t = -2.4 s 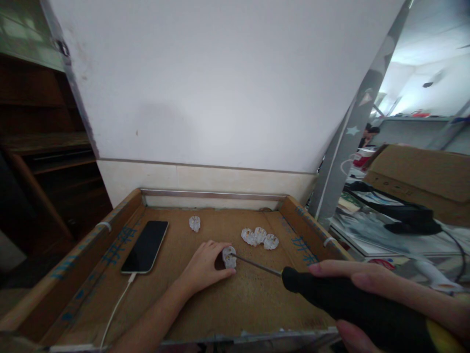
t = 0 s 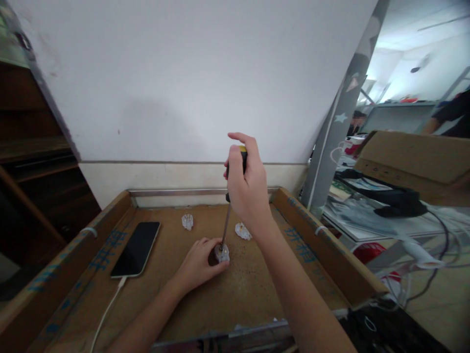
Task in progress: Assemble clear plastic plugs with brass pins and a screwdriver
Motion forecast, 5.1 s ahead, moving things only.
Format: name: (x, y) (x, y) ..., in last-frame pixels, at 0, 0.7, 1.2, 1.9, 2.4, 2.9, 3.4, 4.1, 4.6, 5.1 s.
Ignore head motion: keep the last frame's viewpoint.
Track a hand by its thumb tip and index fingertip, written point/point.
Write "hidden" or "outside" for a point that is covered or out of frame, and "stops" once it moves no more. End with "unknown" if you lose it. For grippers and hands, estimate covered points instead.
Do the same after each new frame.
black and yellow screwdriver: (230, 191) (233, 192) (225, 184) (240, 190) (242, 194) (238, 194) (227, 195) (245, 194) (234, 197) (286, 201)
clear plastic plug: (222, 254) (222, 256) (222, 256) (222, 253) (222, 252) (222, 252) (223, 252) (223, 251) (222, 252) (213, 240)
left hand: (226, 263)/(225, 242) (207, 232)/(208, 217) (195, 225)/(199, 217) (228, 260)/(228, 244) (228, 260)/(227, 243) (227, 260)/(226, 243) (227, 259)/(227, 242) (227, 260)/(226, 244) (229, 260)/(226, 242) (216, 245)/(215, 229)
right hand: (231, 144)/(227, 140) (227, 153)/(237, 151) (211, 151)/(222, 150) (235, 140)/(236, 153) (239, 146)/(248, 158) (235, 138)/(235, 156) (205, 146)/(221, 161) (242, 145)/(242, 160) (217, 149)/(227, 165) (323, 143)/(318, 169)

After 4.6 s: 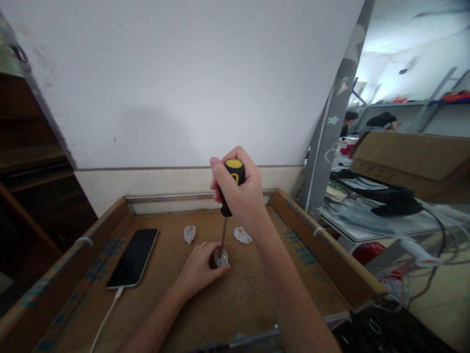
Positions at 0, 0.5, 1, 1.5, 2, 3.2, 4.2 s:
black and yellow screwdriver: (228, 203) (279, 206) (275, 216) (272, 216) (290, 261) (248, 233) (225, 217)
clear plastic plug: (221, 258) (211, 247) (207, 242) (201, 236) stops
clear plastic plug: (241, 234) (241, 234) (241, 234) (239, 241) (224, 264) stops
left hand: (228, 266)/(225, 247) (215, 251)/(214, 235) (208, 236)/(211, 224) (239, 240)/(241, 236) (227, 272)/(228, 253) (227, 272)/(225, 259) (228, 270)/(224, 261)
right hand: (210, 156)/(221, 172) (312, 149)/(309, 175) (270, 174)/(271, 190) (268, 174)/(268, 188) (287, 220)/(290, 234) (268, 178)/(263, 196) (216, 164)/(225, 184)

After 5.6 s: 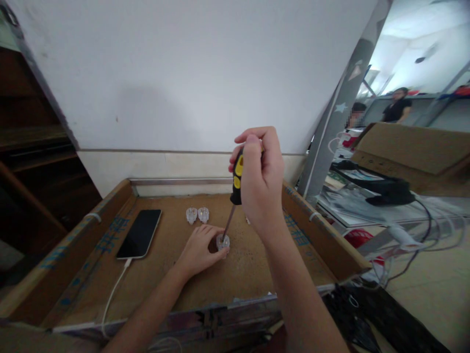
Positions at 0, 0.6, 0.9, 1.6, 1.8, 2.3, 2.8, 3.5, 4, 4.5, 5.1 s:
black and yellow screwdriver: (237, 189) (254, 191) (244, 184) (247, 185) (241, 193) (253, 193) (255, 190) (248, 198) (246, 199) (238, 195) (233, 203)
right hand: (248, 131)/(238, 144) (279, 113)/(258, 146) (233, 127)/(243, 152) (245, 138)/(241, 129) (219, 133)/(222, 152) (248, 131)/(245, 138) (249, 129)/(255, 158) (227, 132)/(234, 173) (215, 129)/(227, 166) (224, 144)/(219, 138) (190, 170)/(205, 143)

